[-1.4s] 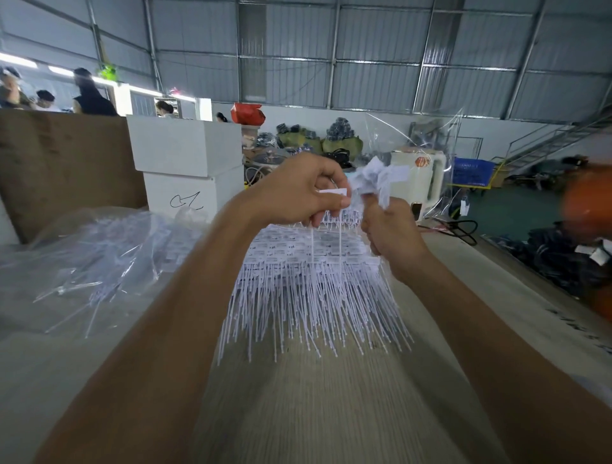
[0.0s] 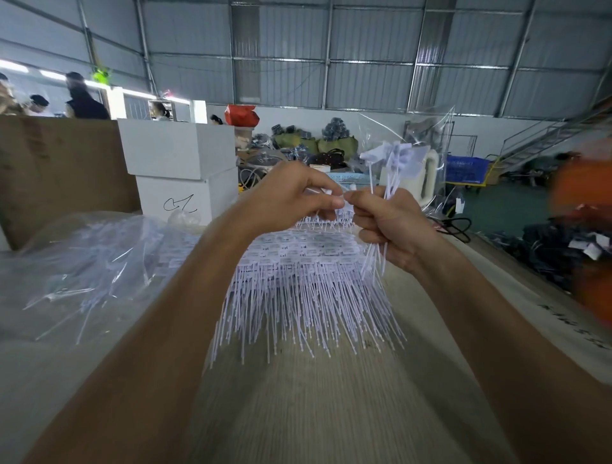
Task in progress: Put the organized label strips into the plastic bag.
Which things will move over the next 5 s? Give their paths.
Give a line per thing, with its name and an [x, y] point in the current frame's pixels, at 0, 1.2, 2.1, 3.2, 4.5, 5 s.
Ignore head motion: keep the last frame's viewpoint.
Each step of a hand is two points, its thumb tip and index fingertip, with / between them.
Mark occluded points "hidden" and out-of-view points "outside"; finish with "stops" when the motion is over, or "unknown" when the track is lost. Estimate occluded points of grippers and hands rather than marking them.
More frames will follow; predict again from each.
bunch of white label tags: [387, 177] [369, 187] [375, 184] [322, 171] [35, 304] [119, 261]
left hand: [339, 203]/[342, 198] [340, 183]/[341, 181] [355, 194]/[367, 213] [336, 180]/[339, 203] [14, 335]/[2, 345] [128, 253]/[120, 261]
right hand: [344, 199]/[370, 202] [357, 190]/[363, 225] [335, 189]/[338, 211] [301, 223]/[298, 248] [228, 336]/[225, 335] [231, 333]/[225, 332]

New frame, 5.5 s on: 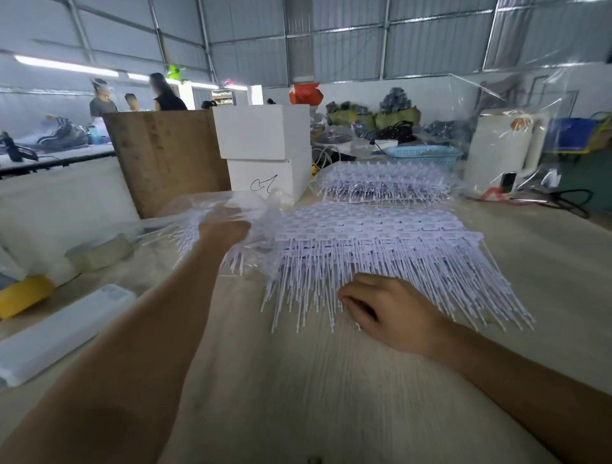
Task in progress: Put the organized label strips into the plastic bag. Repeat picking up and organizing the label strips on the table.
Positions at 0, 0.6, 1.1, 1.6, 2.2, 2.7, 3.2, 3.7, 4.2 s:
white label strip with strings: [421, 237] [421, 237] [421, 237] [409, 217] [426, 205] [432, 168] [423, 176] [423, 166] [431, 175]
left hand: [244, 221]/[234, 218] [312, 227]/[300, 239] [357, 239]/[355, 220] [359, 221]/[359, 210] [367, 199]/[373, 187] [356, 172]/[372, 155] [344, 175]/[356, 159] [338, 170]/[346, 161] [340, 192]/[353, 175]
right hand: [348, 300]/[344, 302] [352, 296]/[351, 301] [360, 289]/[360, 292] [360, 289]/[362, 297] [362, 288]/[362, 293] [454, 183]/[455, 163] [486, 191]/[480, 182] [467, 195]/[471, 180] [483, 179]/[473, 167]

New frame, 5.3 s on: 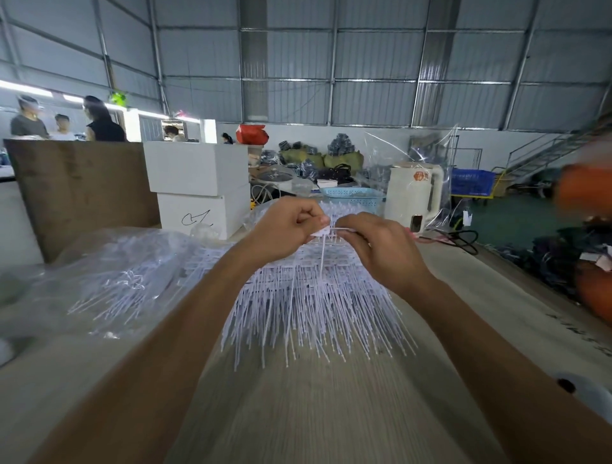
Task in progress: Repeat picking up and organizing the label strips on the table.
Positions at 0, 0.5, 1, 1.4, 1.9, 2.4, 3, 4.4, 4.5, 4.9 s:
white label strip with strings: [325, 232] [324, 230] [328, 230] [320, 233] [314, 228] [317, 236] [322, 249] [319, 221] [316, 223] [310, 236]
left hand: [327, 218]/[322, 230] [311, 223]/[332, 218] [321, 227]/[321, 227] [313, 221]/[302, 240] [313, 213]/[290, 238] [314, 234]/[309, 245] [315, 244]/[318, 244] [309, 217]/[291, 236] [305, 226]/[286, 241] [310, 227]/[296, 243]
right hand: [342, 230]/[339, 226] [346, 224]/[334, 220] [337, 233]/[335, 233] [326, 238]/[328, 234] [334, 226]/[337, 224] [370, 205]/[367, 202] [336, 227]/[349, 245] [323, 228]/[323, 231] [322, 225]/[323, 239] [365, 226]/[365, 220]

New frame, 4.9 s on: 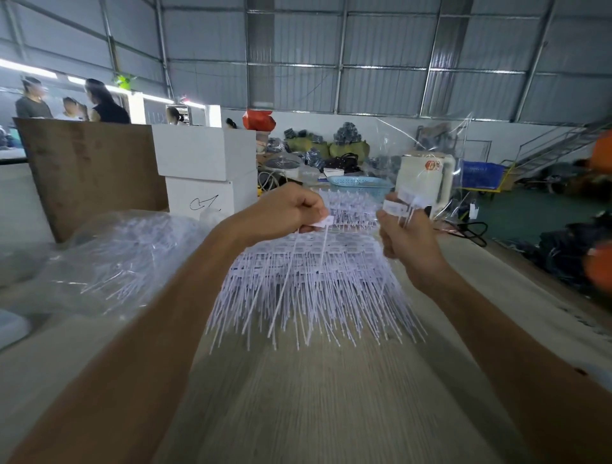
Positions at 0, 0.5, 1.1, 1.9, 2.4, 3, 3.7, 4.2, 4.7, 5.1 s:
white label strip with strings: [323, 222] [324, 227] [323, 231] [333, 222] [335, 225] [336, 242] [337, 211] [332, 218] [338, 216] [336, 204]
left hand: [325, 211]/[310, 228] [324, 216]/[309, 234] [323, 221]/[307, 239] [325, 221]/[333, 226] [331, 229]/[330, 225] [326, 235]/[327, 233] [328, 203]/[330, 209] [327, 220]/[339, 211] [335, 231]/[330, 213] [329, 201]/[329, 206]
right hand: [379, 212]/[379, 207] [370, 213]/[371, 199] [365, 223]/[359, 228] [336, 212]/[335, 237] [328, 223]/[324, 244] [348, 239]/[343, 239] [332, 219]/[352, 251] [388, 204]/[379, 225] [337, 210]/[340, 233] [339, 206]/[340, 219]

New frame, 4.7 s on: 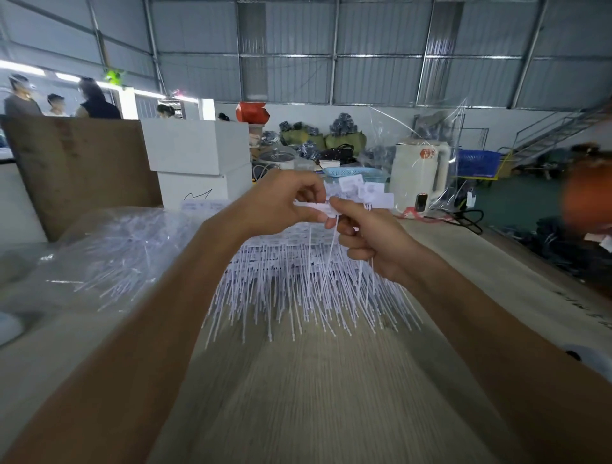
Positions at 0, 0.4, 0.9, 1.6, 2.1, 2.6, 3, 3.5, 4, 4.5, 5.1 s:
white label strip with strings: [330, 206] [327, 193] [323, 203] [328, 195] [334, 191] [330, 201] [330, 196] [331, 201] [331, 191] [336, 197] [338, 197]
left hand: [327, 221]/[322, 203] [320, 190]/[320, 196] [316, 193]/[315, 196] [327, 204]/[323, 203] [328, 194]/[329, 205] [316, 212]/[318, 189] [329, 209]/[322, 192] [318, 210]/[314, 207] [325, 195]/[315, 209] [327, 207]/[337, 199] [323, 215]/[328, 185]
right hand: [329, 200]/[332, 223] [330, 196]/[332, 208] [322, 210]/[327, 207] [326, 205]/[336, 212] [335, 198]/[339, 235] [349, 177]/[335, 205] [327, 185]/[327, 211] [328, 212]/[333, 203] [339, 185]/[341, 191] [358, 200]/[363, 222] [327, 191]/[325, 228]

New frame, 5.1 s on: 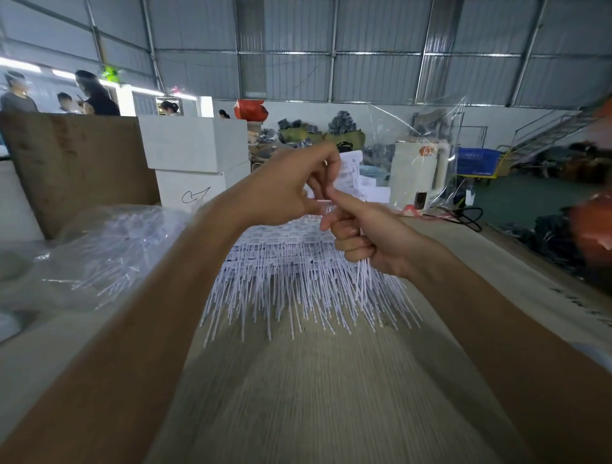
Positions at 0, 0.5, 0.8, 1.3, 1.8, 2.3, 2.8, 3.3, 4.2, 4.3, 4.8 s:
white label strip with strings: [338, 194] [337, 195] [337, 188] [330, 176] [341, 189] [325, 223] [340, 193] [336, 204] [332, 209] [334, 200] [339, 180]
left hand: [324, 213]/[328, 182] [328, 195]/[335, 187] [321, 187]/[313, 208] [321, 174]/[321, 181] [327, 203]/[330, 203] [319, 229]/[335, 216] [331, 206]/[335, 186] [326, 216]/[325, 203] [331, 197]/[300, 217] [327, 189]/[307, 211] [326, 185]/[326, 182]
right hand: [327, 188]/[325, 226] [343, 197]/[352, 207] [336, 188]/[344, 203] [345, 171]/[355, 186] [349, 198]/[362, 222] [402, 190]/[401, 210] [336, 182]/[334, 218] [335, 204]/[342, 211] [366, 169]/[346, 193] [363, 172]/[343, 200] [345, 198]/[362, 219]

